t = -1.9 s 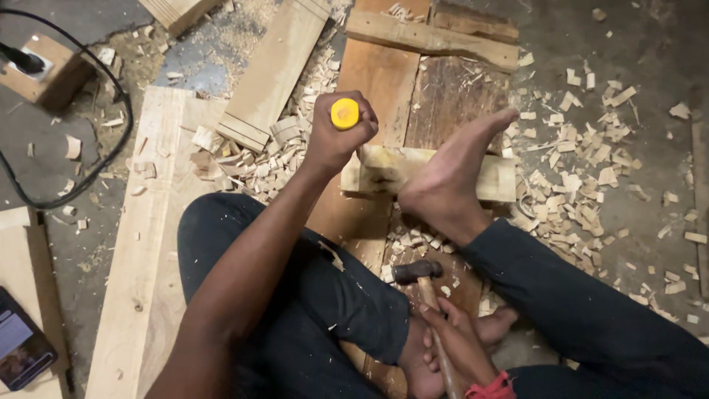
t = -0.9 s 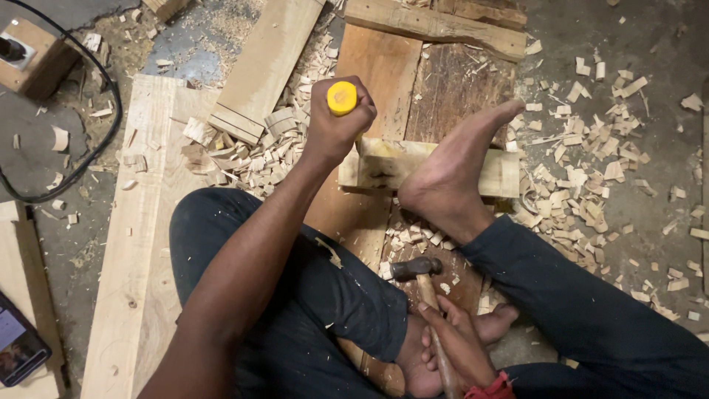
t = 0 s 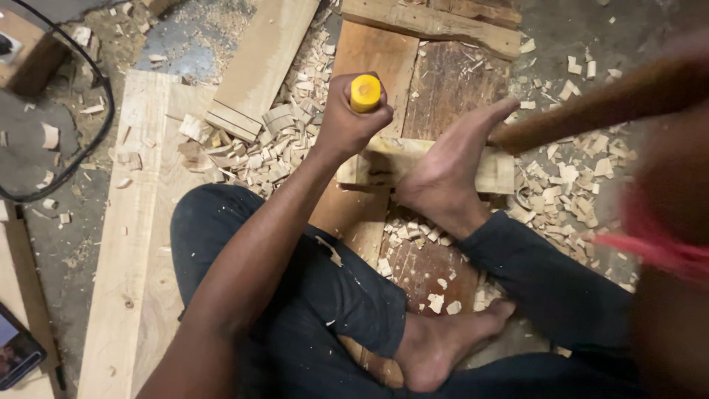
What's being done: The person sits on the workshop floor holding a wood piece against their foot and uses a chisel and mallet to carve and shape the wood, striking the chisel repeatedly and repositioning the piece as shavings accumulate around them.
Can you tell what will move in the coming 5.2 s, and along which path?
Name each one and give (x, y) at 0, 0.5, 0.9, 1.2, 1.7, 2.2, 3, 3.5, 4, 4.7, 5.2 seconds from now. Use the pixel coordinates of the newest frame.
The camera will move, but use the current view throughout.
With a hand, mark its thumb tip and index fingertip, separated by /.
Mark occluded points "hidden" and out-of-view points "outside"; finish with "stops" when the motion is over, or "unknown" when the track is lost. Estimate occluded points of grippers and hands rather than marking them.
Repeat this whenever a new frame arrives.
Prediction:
yellow-handled chisel: (364, 107) (363, 100) (361, 105) (367, 114) (358, 100) (364, 130) (363, 152) (350, 111) (356, 110) (363, 116) (360, 103)
ball-peen hammer with wooden handle: (620, 102) (503, 132) (499, 149) (637, 180) (474, 143) (505, 183) (464, 168) (528, 240) (517, 227) (464, 127) (530, 215)
left hand: (390, 111)/(378, 112) (390, 99)/(379, 103) (392, 103)/(380, 108) (393, 117)/(383, 116) (387, 104)/(376, 99) (389, 136)/(379, 136) (388, 163)/(377, 160) (377, 109)/(367, 111) (380, 112)/(371, 111) (390, 115)/(382, 112) (387, 107)/(378, 113)
right hand: (474, 116)/(479, 65) (492, 157)/(497, 100) (486, 177)/(491, 117) (391, 138)/(489, 56) (461, 164)/(464, 111) (489, 207)/(498, 160) (447, 190)/(472, 140) (503, 242)/(504, 242) (494, 230)/(494, 225) (433, 149)/(469, 146) (497, 225)/(503, 219)

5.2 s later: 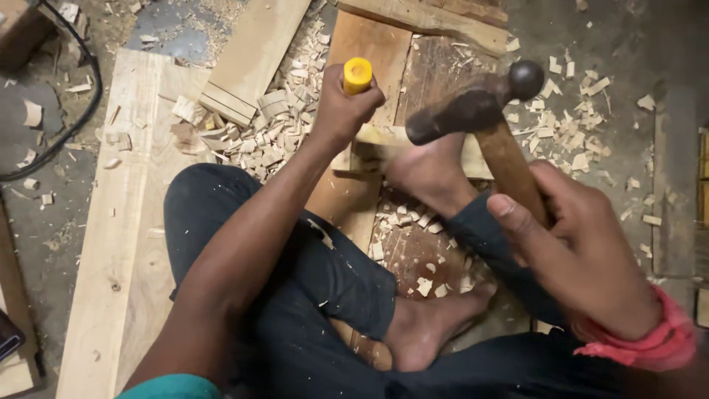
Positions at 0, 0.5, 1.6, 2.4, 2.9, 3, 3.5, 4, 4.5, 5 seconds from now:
yellow-handled chisel: (357, 91) (362, 105) (354, 113) (347, 129) (347, 137) (346, 159) (323, 163) (282, 128) (304, 113) (313, 111)
ball-peen hammer with wooden handle: (521, 194) (616, 83) (514, 208) (464, 172) (442, 161) (460, 183) (487, 264) (458, 238) (426, 135) (285, 53)
left hand: (382, 96)/(373, 101) (381, 110)/(371, 105) (378, 122)/(371, 123) (375, 140)/(367, 135) (374, 148)/(365, 137) (370, 167)/(361, 156) (354, 173)/(344, 158) (242, 97)/(247, 103) (277, 85)/(278, 91) (304, 89)/(295, 90)
right hand: (490, 204)/(495, 200) (412, 154)/(488, 94) (483, 212)/(487, 214) (448, 202)/(458, 159) (429, 172)/(439, 162) (434, 189)/(435, 181) (466, 261)/(467, 267) (438, 236)/(436, 240) (397, 127)/(398, 135) (281, 54)/(283, 32)

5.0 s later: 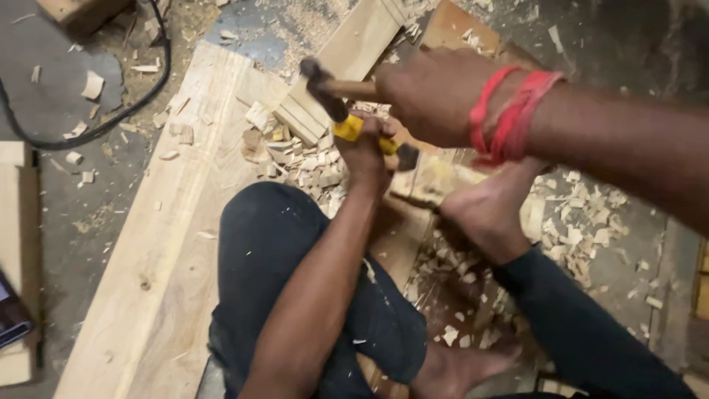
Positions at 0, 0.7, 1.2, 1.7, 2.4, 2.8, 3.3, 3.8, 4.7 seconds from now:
yellow-handled chisel: (379, 142) (363, 154) (376, 155) (381, 161) (385, 166) (358, 171) (372, 167) (377, 172) (479, 182)
ball-peen hammer with wooden handle: (399, 95) (462, 77) (394, 122) (409, 103) (513, 162) (487, 157) (387, 130) (397, 143) (541, 293)
left hand: (375, 119)/(366, 118) (349, 125)/(346, 129) (372, 132)/(368, 134) (377, 137)/(374, 144) (364, 138)/(368, 148) (336, 146)/(343, 154) (367, 147)/(359, 146) (370, 151)/(362, 152) (501, 192)/(488, 181)
right hand: (395, 96)/(401, 75) (423, 98)/(454, 78) (378, 129)/(392, 109) (394, 128)/(413, 114) (492, 177)/(511, 191) (458, 168)/(490, 181) (400, 129)/(402, 126) (408, 157)/(411, 143) (530, 306)/(524, 319)

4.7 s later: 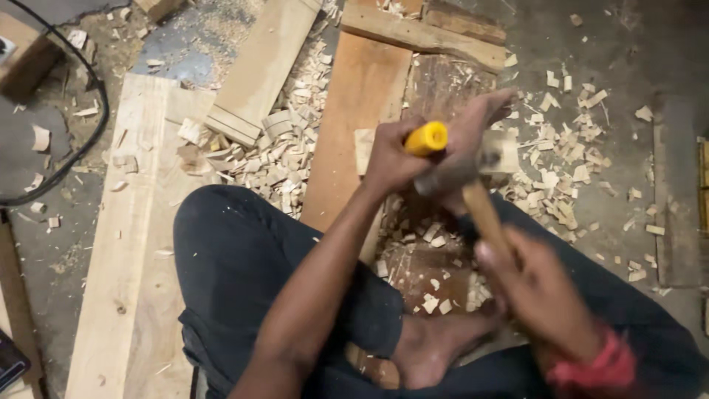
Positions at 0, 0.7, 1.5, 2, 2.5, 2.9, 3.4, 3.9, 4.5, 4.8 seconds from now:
yellow-handled chisel: (417, 143) (376, 137) (404, 139) (384, 133) (355, 129) (373, 131) (373, 147) (347, 139) (365, 133) (368, 133)
ball-peen hammer with wooden handle: (495, 238) (454, 338) (627, 291) (518, 226) (484, 307) (500, 267) (462, 164) (497, 262) (499, 256) (507, 255)
left hand: (439, 148)/(424, 139) (411, 134)/(389, 139) (420, 158)/(410, 150) (394, 149)/(392, 140) (374, 124)/(369, 121) (396, 138)/(387, 136) (398, 155)/(389, 149) (369, 125)/(358, 126) (394, 128)/(380, 133) (397, 129)/(383, 134)
right hand: (485, 254)/(486, 267) (453, 350)/(455, 358) (504, 227)/(511, 221) (532, 231)/(528, 241) (484, 319)/(477, 320) (497, 274)/(490, 279) (455, 183)/(467, 166) (481, 271)/(482, 282) (481, 270)/(480, 281) (489, 266)/(487, 276)

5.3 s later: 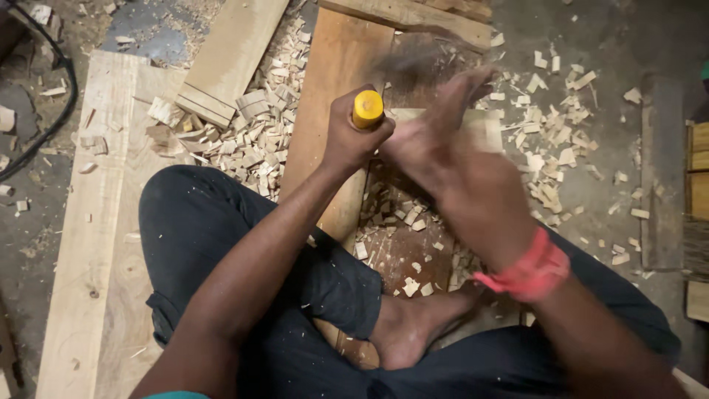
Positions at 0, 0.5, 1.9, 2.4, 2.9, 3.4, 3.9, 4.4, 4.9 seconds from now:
yellow-handled chisel: (366, 116) (366, 125) (304, 141) (295, 143) (352, 120) (364, 136) (164, 288) (212, 304) (197, 305)
ball-peen hammer with wooden handle: (460, 150) (433, 161) (482, 185) (373, 115) (435, 350) (418, 309) stops
short pale wood block with notched ends: (427, 130) (427, 130) (427, 130) (427, 130) (427, 130) (429, 138) (297, 174) (488, 114) (497, 110)
left hand: (388, 123)/(377, 116) (388, 140)/(380, 128) (300, 133)/(289, 129) (304, 131)/(300, 127) (373, 141)/(372, 90) (391, 177)/(362, 134) (205, 296)/(167, 259) (244, 309)/(214, 295) (234, 298)/(200, 294)
right hand: (465, 137)/(468, 126) (418, 165)/(435, 140) (442, 171)/(449, 173) (307, 145)/(306, 127) (425, 48)/(490, 17) (435, 193)/(427, 194) (326, 195)/(338, 170) (488, 156)/(516, 146) (493, 152)/(511, 149)

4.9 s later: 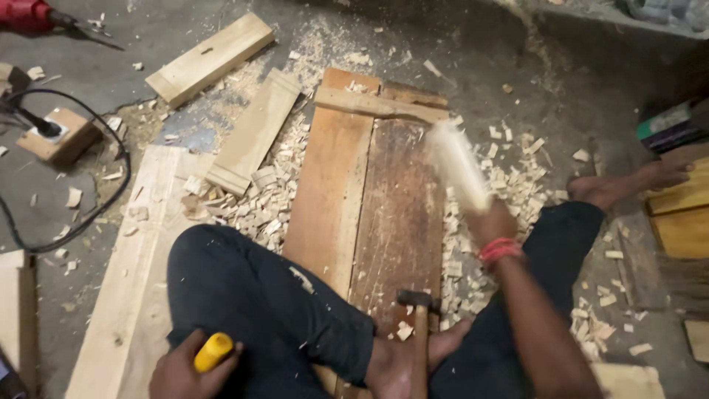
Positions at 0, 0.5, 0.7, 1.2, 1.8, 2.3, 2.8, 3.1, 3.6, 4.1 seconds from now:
yellow-handled chisel: (207, 358) (208, 354) (203, 356) (205, 345) (210, 327) (303, 186) (309, 193) (290, 156) (315, 170) (310, 174)
ball-peen hammer with wooden handle: (421, 349) (421, 349) (421, 349) (421, 349) (422, 337) (405, 326) (394, 332) stops
short pale wood block with notched ends: (463, 175) (370, 199) (372, 197) (378, 200) (378, 200) (378, 200) (366, 206) (373, 206) stops
left hand: (241, 351)/(210, 348) (243, 343)/(216, 346) (234, 338)/(209, 349) (239, 338)/(224, 337) (247, 334)/(221, 316) (326, 205)/(322, 161) (330, 212)/(326, 177) (318, 148)/(308, 150) (336, 162)/(327, 166) (326, 165)/(320, 169)
right hand: (467, 210)/(483, 207) (396, 240)/(395, 197) (398, 243)/(403, 204) (447, 299)/(458, 297) (413, 296)/(423, 300) (405, 288)/(400, 292) (389, 305)/(387, 298) (386, 321)/(378, 315) stops

